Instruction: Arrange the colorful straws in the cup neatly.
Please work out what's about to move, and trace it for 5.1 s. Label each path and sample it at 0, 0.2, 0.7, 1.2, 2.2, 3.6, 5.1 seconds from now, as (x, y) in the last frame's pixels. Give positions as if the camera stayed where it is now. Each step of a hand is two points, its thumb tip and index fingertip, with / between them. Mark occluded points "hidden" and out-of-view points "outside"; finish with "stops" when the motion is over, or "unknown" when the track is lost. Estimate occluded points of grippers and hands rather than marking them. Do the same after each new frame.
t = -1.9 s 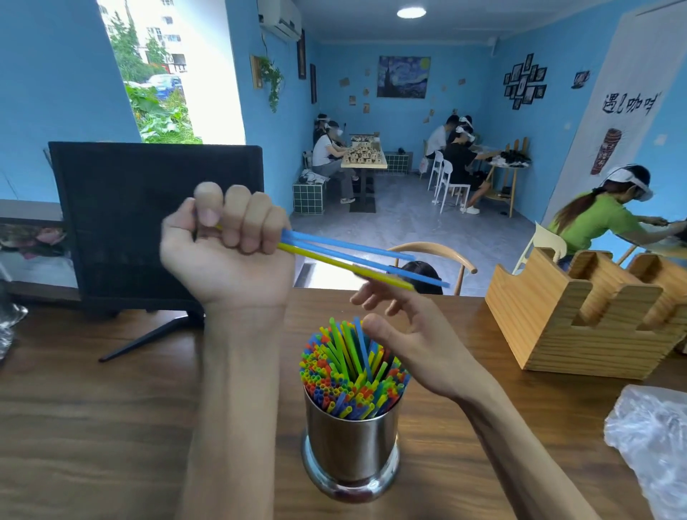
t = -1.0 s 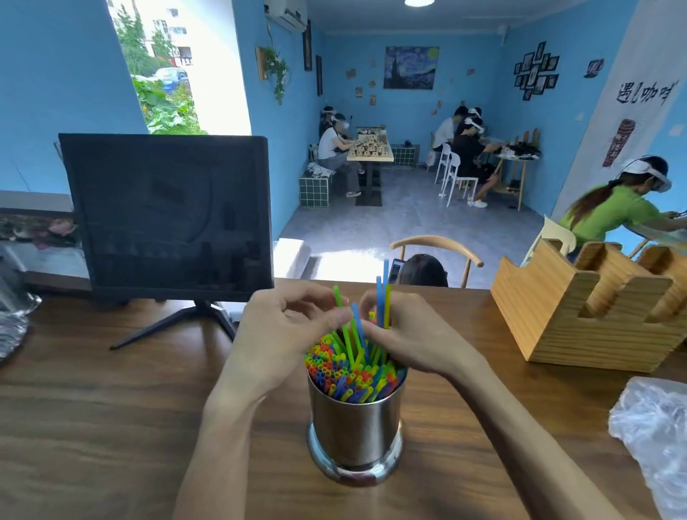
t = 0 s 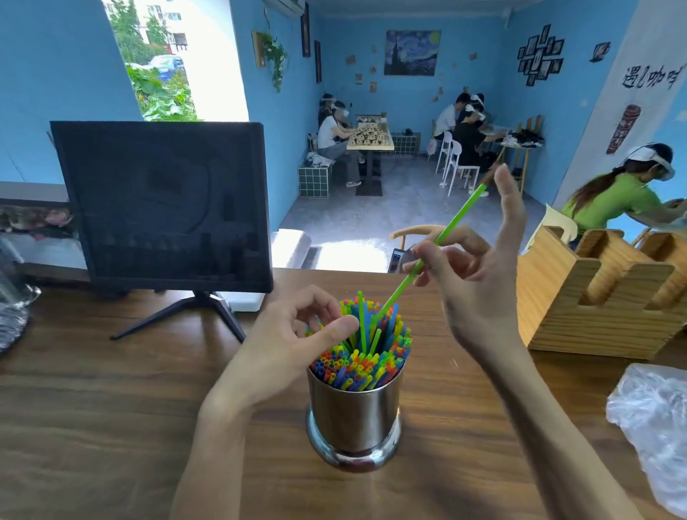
green straw: (428, 254) (374, 334) hidden hidden hidden hidden hidden
blue straw: hidden hidden hidden (322, 351) (374, 308) hidden hidden
left hand: (356, 320)/(341, 320) (361, 376)/(350, 344) (347, 380)/(354, 354) (332, 317)/(320, 302) (331, 298)/(332, 291) (341, 287)/(353, 285) (371, 268)/(379, 270)
right hand: (420, 246)/(488, 178) (376, 309)/(374, 289) (387, 322)/(380, 289) (393, 303)/(387, 278) (371, 298)/(369, 269) (390, 294)/(385, 312) (360, 228)/(353, 227)

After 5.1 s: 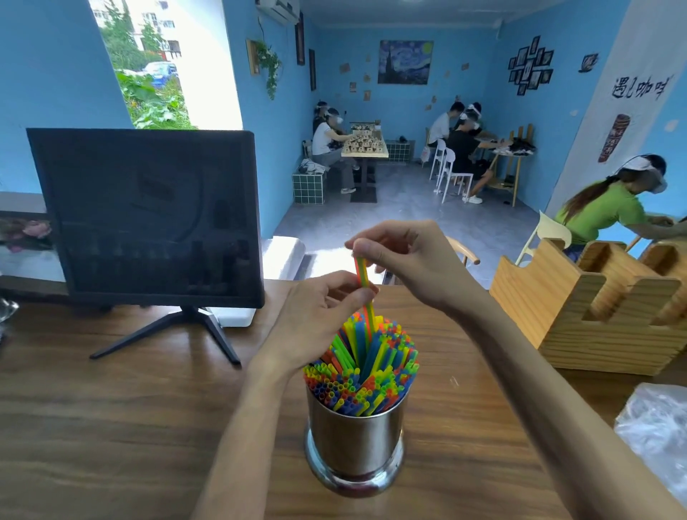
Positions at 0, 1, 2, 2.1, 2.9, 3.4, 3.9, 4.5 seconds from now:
small bunch of yellow, orange and green straws: (365, 295) (368, 312) (373, 356) (373, 356) hidden hidden hidden hidden
left hand: (368, 286)/(376, 289) (378, 340)/(372, 309) (345, 297)/(348, 289) (345, 297)/(349, 291) (382, 311)/(383, 310) (384, 316)/(382, 307) (377, 307)/(383, 306) (381, 304)/(378, 292)
right hand: (355, 245)/(348, 243) (359, 273)/(357, 264) (360, 315)/(364, 319) (360, 312)/(363, 315) (356, 305)/(357, 287) (349, 293)/(350, 294) (358, 289)/(354, 293) (362, 275)/(358, 268)

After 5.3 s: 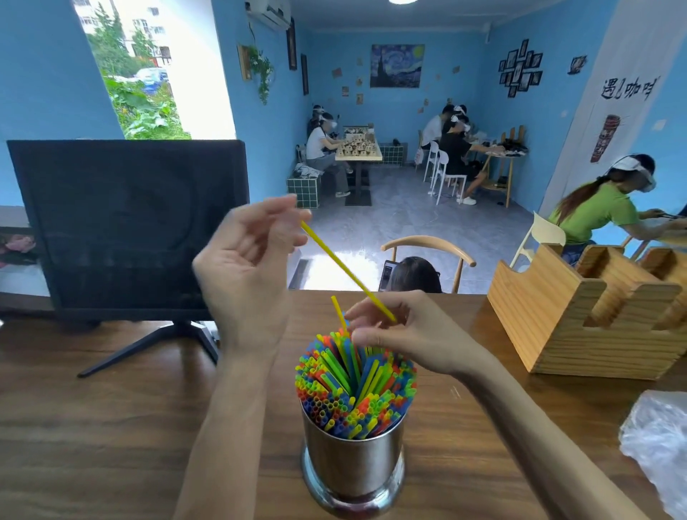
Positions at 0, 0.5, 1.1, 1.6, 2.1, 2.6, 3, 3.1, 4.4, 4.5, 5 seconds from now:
yellow straw: (349, 272) (414, 263) hidden hidden hidden hidden hidden hidden hidden hidden hidden
pair of blue and yellow straws: hidden hidden hidden hidden (384, 332) (336, 262) (339, 271) (352, 280) hidden hidden hidden
large bundle of colorful straws: (355, 386) (355, 386) (355, 386) (355, 386) (355, 386) (355, 386) (355, 386) (355, 386) (355, 383) (355, 382) (363, 364)
left hand: (289, 210)/(287, 201) (351, 326)/(342, 327) (344, 297)/(346, 306) (338, 299)/(341, 306) (365, 301)/(364, 294) (338, 247)/(347, 253) (328, 269)/(325, 271) (356, 291)/(344, 283) (359, 332)/(370, 322) (356, 331)/(370, 321) (315, 331)/(347, 323)
right hand: (352, 335)/(349, 319) (432, 226)/(420, 216) (376, 323)/(382, 332) (368, 329)/(367, 334) (375, 298)/(378, 301) (374, 278)/(353, 287) (409, 274)/(391, 260) (417, 247)/(407, 247) (377, 363)/(364, 329) (376, 360)/(366, 330) (412, 312)/(391, 345)

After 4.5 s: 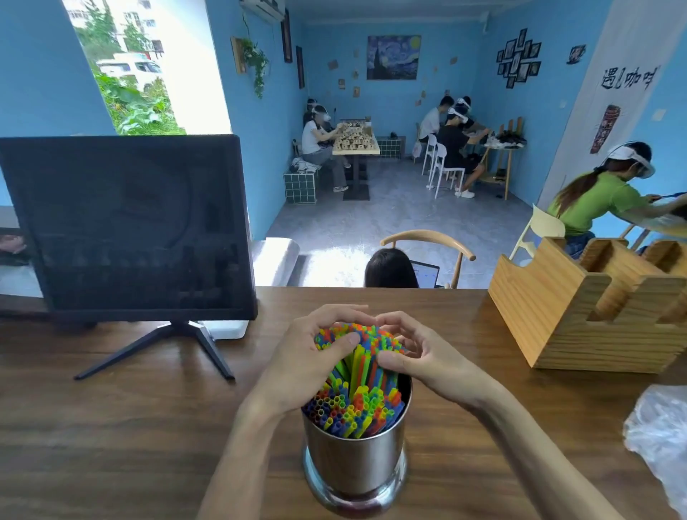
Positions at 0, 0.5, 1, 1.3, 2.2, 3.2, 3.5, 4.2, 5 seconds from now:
pair of orange and yellow straws: hidden hidden hidden hidden hidden hidden (336, 290) (363, 230) (370, 323)
large bundle of colorful straws: (356, 383) (364, 364) (370, 352) stops
left hand: (357, 331)/(371, 320) (315, 331)/(348, 323) (333, 307)/(328, 277) (334, 300)/(341, 283) (348, 297)/(344, 306) (343, 284)/(351, 288) (316, 249)/(331, 247) (266, 207)/(276, 191) (328, 304)/(331, 317)
right hand: (377, 360)/(368, 329) (415, 310)/(392, 344) (384, 333)/(377, 312) (382, 325)/(370, 310) (385, 325)/(370, 310) (382, 329)/(369, 313) (383, 301)/(379, 272) (409, 233)/(394, 228) (359, 310)/(356, 264)

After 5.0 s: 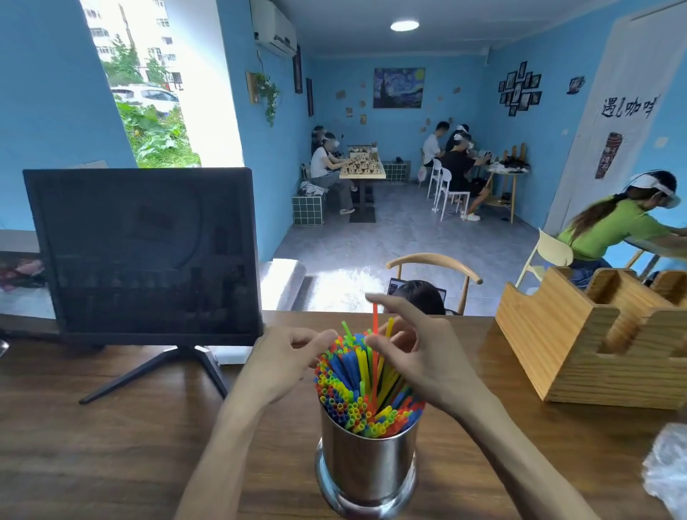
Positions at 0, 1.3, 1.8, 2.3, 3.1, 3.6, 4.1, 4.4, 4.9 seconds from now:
pair of orange straws: hidden (401, 338) (379, 344) (379, 345) (409, 283) (387, 368) hidden hidden hidden
left hand: (334, 333)/(337, 347) (282, 280)/(282, 277) (370, 279)/(370, 265) (374, 275)/(381, 262) (331, 309)/(328, 296) (372, 361)/(363, 350) (357, 354)/(362, 337) (366, 358)/(363, 346) (315, 250)/(304, 243)
right hand: (365, 340)/(362, 294) (403, 268)/(409, 262) (373, 272)/(375, 264) (384, 270)/(362, 266) (454, 265)/(439, 269) (388, 329)/(392, 314) (380, 359)/(382, 352) (382, 350)/(380, 350) (395, 321)/(380, 321)

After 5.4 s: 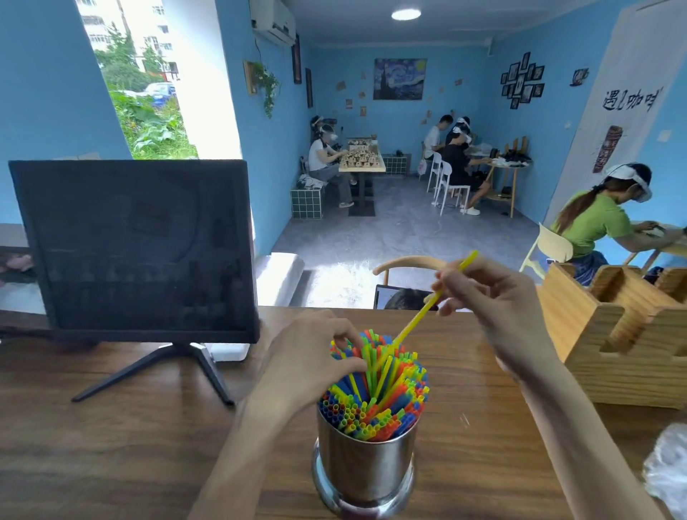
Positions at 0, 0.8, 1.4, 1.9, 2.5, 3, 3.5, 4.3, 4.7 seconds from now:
orange straw: hidden (360, 344) (431, 299) hidden hidden hidden hidden hidden hidden
yellow straw: hidden hidden hidden hidden hidden hidden (388, 284) (396, 345) hidden
left hand: (371, 359)/(363, 349) (350, 299)/(350, 292) (375, 371)/(375, 351) (364, 412)/(363, 388) (368, 430)/(374, 412) (371, 329)/(371, 320) (316, 268)/(299, 265) (372, 432)/(372, 403) (373, 403)/(384, 386)
right hand: (446, 274)/(439, 279) (387, 328)/(371, 318) (458, 262)/(449, 242) (372, 350)/(377, 351) (371, 348)/(377, 350) (374, 339)/(359, 335) (472, 271)/(437, 276) (394, 312)/(392, 296) (375, 336)/(367, 324)

